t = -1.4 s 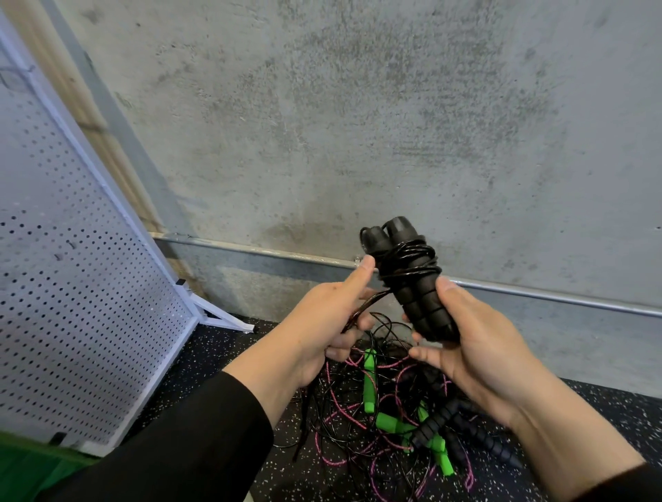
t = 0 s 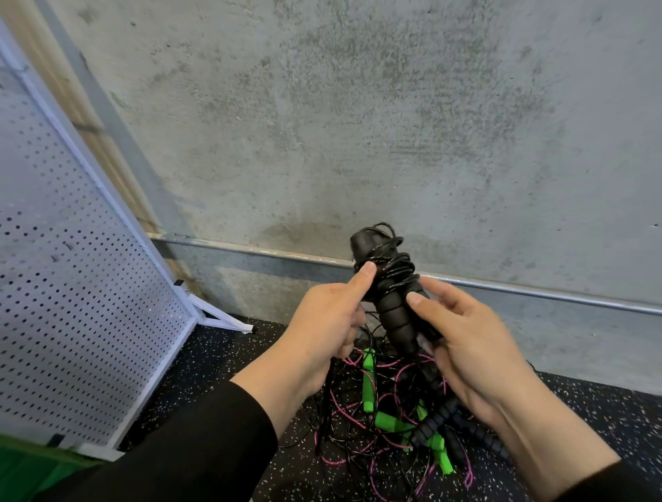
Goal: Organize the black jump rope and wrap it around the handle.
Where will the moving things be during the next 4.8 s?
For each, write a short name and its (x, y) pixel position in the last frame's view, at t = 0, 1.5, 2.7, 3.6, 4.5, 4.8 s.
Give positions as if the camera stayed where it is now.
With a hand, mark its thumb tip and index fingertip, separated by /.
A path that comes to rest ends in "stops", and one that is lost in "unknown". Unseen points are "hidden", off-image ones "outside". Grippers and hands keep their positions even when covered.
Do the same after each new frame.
black jump rope with foam handles: (393, 290) (409, 310) (403, 299) (414, 280) (408, 305) (417, 291)
left hand: (375, 263)/(368, 298) (395, 283)/(389, 313) (379, 266)/(371, 303) (378, 304)/(390, 318) (385, 280)/(376, 312) (383, 300)/(395, 309)
right hand: (408, 299)/(403, 281) (395, 314)/(385, 311) (432, 282)/(387, 317) (435, 277)/(419, 270) (407, 301)/(419, 287) (412, 292)/(432, 275)

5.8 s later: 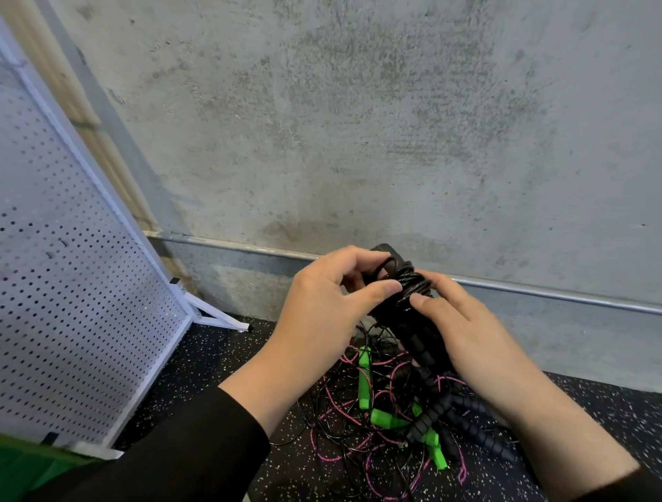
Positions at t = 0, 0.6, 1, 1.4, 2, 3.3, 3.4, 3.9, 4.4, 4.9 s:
black jump rope with foam handles: (408, 305) (408, 311) (414, 311) (421, 307) (428, 311) (427, 311) (425, 310) (424, 302) (416, 306) (413, 296)
left hand: (395, 285)/(394, 259) (398, 287)/(401, 263) (384, 286)/(401, 258) (383, 295)/(398, 285) (376, 295)/(419, 270) (407, 309)/(405, 263) (401, 306)/(402, 256) (397, 286)/(400, 251) (369, 247)/(378, 258) (384, 261)/(373, 210)
right hand: (410, 294)/(395, 280) (411, 294)/(400, 281) (419, 291)/(405, 283) (426, 286)/(407, 285) (432, 287)/(412, 293) (429, 276)/(408, 287) (426, 278)/(408, 286) (430, 276)/(410, 282) (415, 286)/(398, 283) (410, 283)/(403, 263)

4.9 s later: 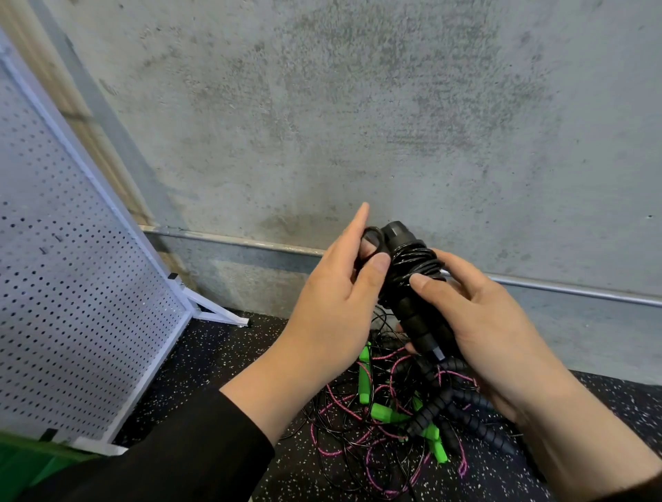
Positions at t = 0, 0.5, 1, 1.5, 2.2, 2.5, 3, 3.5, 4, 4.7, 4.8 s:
black jump rope with foam handles: (414, 291) (409, 294) (408, 305) (401, 304) (405, 305) (414, 295) (408, 302) (406, 295) (404, 305) (401, 315) (400, 317)
left hand: (383, 254)/(371, 202) (376, 257)/(373, 205) (383, 266)/(383, 217) (378, 265)/(381, 219) (396, 276)/(395, 230) (390, 280)/(387, 213) (370, 257)/(356, 195) (374, 259)/(380, 208) (356, 291)/(391, 236) (357, 302)/(397, 248) (366, 301)/(395, 248)
right hand: (411, 277)/(403, 256) (412, 274)/(430, 258) (398, 290)/(418, 269) (420, 278)/(416, 278) (404, 289)/(415, 275) (425, 267)/(429, 266) (425, 267)/(416, 275) (422, 272)/(428, 267) (417, 287)/(419, 284) (412, 293)/(407, 289) (408, 297)/(409, 287)

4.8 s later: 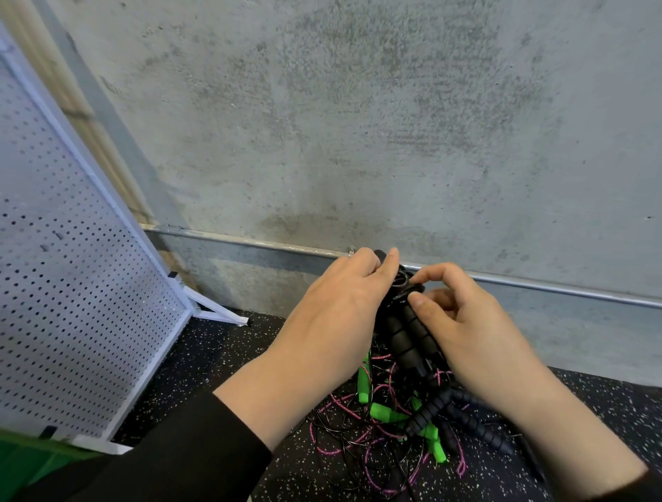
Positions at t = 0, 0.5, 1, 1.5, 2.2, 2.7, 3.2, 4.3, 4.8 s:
black jump rope with foam handles: (400, 316) (408, 308) (409, 305) (404, 303) (403, 298) (399, 284) (398, 298) stops
left hand: (366, 300)/(395, 247) (381, 268)/(377, 219) (385, 275)/(386, 222) (390, 284)/(409, 254) (384, 279)/(403, 260) (382, 283)/(395, 269) (390, 293)/(405, 277) (386, 284)/(399, 282) (419, 303)/(404, 256)
right hand: (408, 296)/(409, 286) (404, 285)/(415, 277) (420, 293)/(420, 274) (409, 301)/(420, 280) (415, 288)/(425, 291) (407, 294)/(410, 286) (404, 299)/(409, 298) (404, 295)/(410, 292) (417, 292)/(420, 307)

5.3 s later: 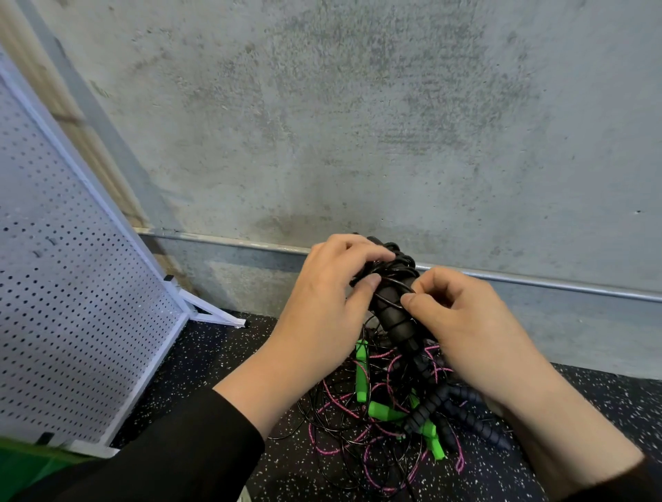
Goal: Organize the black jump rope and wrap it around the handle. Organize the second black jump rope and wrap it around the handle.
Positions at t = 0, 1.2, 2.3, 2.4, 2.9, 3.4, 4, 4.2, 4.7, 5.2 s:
black jump rope with foam handles: (392, 295) (383, 275) (270, 333) (252, 341) (217, 382) (203, 447) (200, 456) (205, 454) (205, 454) hidden
left hand: (371, 274)/(388, 257) (356, 244)/(373, 262) (283, 290)/(272, 286) (271, 297)/(262, 295) (214, 344)/(221, 362) (190, 400)/(207, 426) (186, 415)/(194, 441) (184, 408)/(193, 432) (274, 318)/(271, 333) (379, 357)/(366, 359)
right hand: (402, 294)/(410, 307) (401, 278)/(387, 267) (288, 322)/(301, 304) (280, 322)/(288, 309) (237, 361)/(256, 353) (220, 426)/(232, 427) (215, 433)/(222, 433) (216, 432)/(223, 430) (299, 362)/(299, 373) (435, 372)/(435, 376)

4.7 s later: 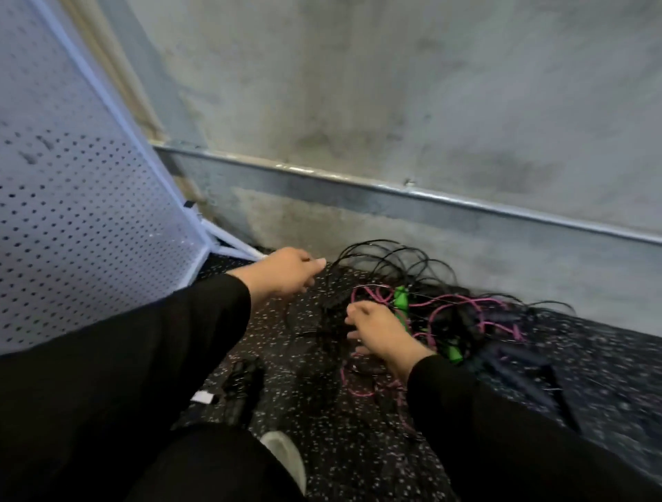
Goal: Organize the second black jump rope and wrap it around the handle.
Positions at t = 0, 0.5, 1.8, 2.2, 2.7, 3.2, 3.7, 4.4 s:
black jump rope with foam handles: hidden (477, 366) outside outside (654, 294) outside outside outside
left hand: (324, 259)/(318, 275) (453, 313)/(430, 312) (479, 228)/(475, 241) (500, 135)/(516, 178) (566, 102)/(566, 141) (565, 295)/(508, 295) (567, 216)/(566, 243) (494, 50)/(462, 109)
right hand: (350, 309)/(346, 321) (499, 330)/(495, 333) outside (597, 283)/(606, 253) (571, 249)/(588, 221) outside outside (573, 247)/(586, 214)

